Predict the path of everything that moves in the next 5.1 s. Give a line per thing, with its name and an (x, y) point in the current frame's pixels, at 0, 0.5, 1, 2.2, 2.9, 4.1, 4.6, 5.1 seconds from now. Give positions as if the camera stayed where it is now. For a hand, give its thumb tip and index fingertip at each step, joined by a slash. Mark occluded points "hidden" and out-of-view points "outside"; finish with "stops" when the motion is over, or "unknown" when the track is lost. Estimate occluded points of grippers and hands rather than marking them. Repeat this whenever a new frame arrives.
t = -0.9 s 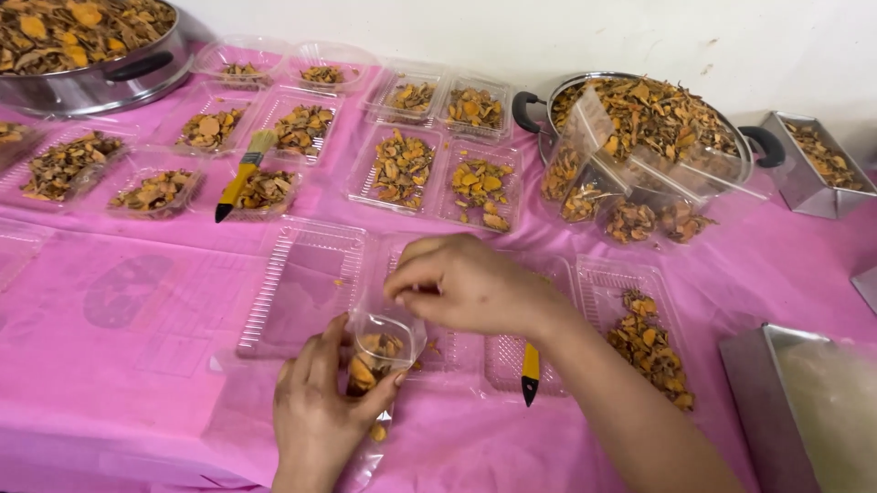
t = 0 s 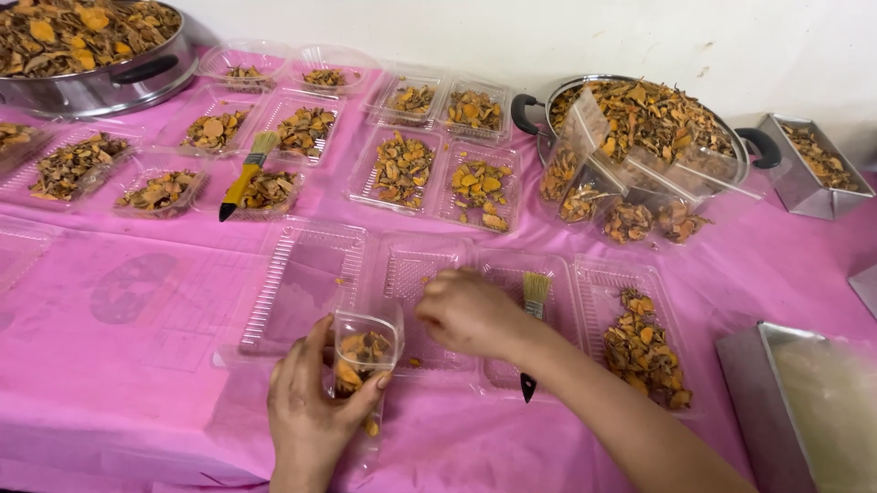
small clear zip bag of dried turmeric slices: (362, 367) (362, 370) (370, 372) (242, 447) (335, 383) (834, 189) (553, 293) (528, 318)
left hand: (385, 374)/(325, 320) (386, 381)/(322, 326) (392, 389)/(330, 330) (264, 475)/(247, 406) (360, 389)/(299, 316) (521, 266)/(478, 206) (520, 286)/(525, 243) (504, 256)/(512, 252)
right hand: (430, 325)/(428, 327) (419, 267)/(408, 263) (435, 280)/(432, 288) (348, 290)/(349, 285) (355, 304)/(355, 300) (794, 216)/(776, 222) (594, 307)/(608, 320) (576, 263)/(564, 264)

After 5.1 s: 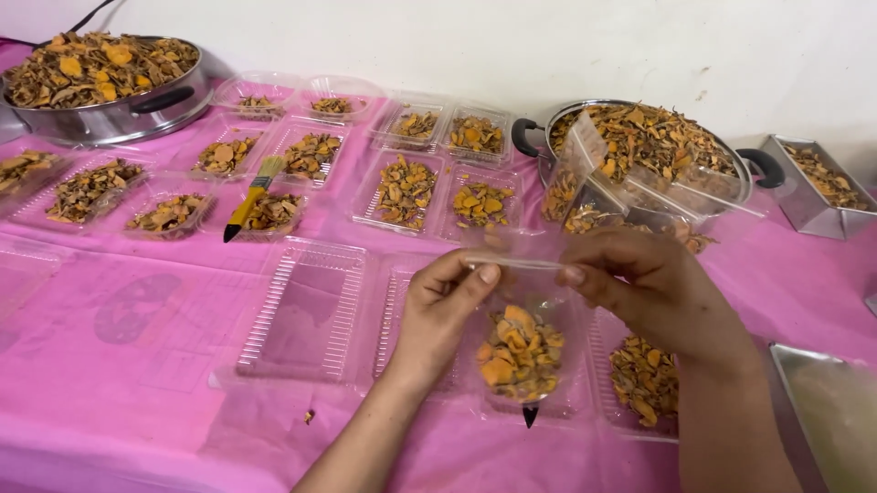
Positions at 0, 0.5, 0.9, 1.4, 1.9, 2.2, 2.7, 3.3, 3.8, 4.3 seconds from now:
small clear zip bag of dried turmeric slices: (519, 337) (517, 343) (532, 351) (587, 222) (568, 225) (573, 224) stops
left hand: (495, 275)/(504, 270) (504, 272)/(507, 277) (511, 289)/(508, 274) (488, 260)/(487, 237) (455, 237)/(444, 224) (404, 221)/(387, 209) (374, 231)/(370, 224) (473, 295)/(461, 284) (485, 330)/(487, 309) (419, 437)/(418, 403)
right hand: (567, 281)/(555, 281) (535, 294)/(523, 298) (548, 295)/(533, 289) (625, 223)/(629, 207) (582, 254)/(605, 210) (597, 234)/(610, 211) (659, 190)/(685, 162) (659, 280)/(650, 275) (649, 317)/(657, 300) (655, 330)/(648, 307)

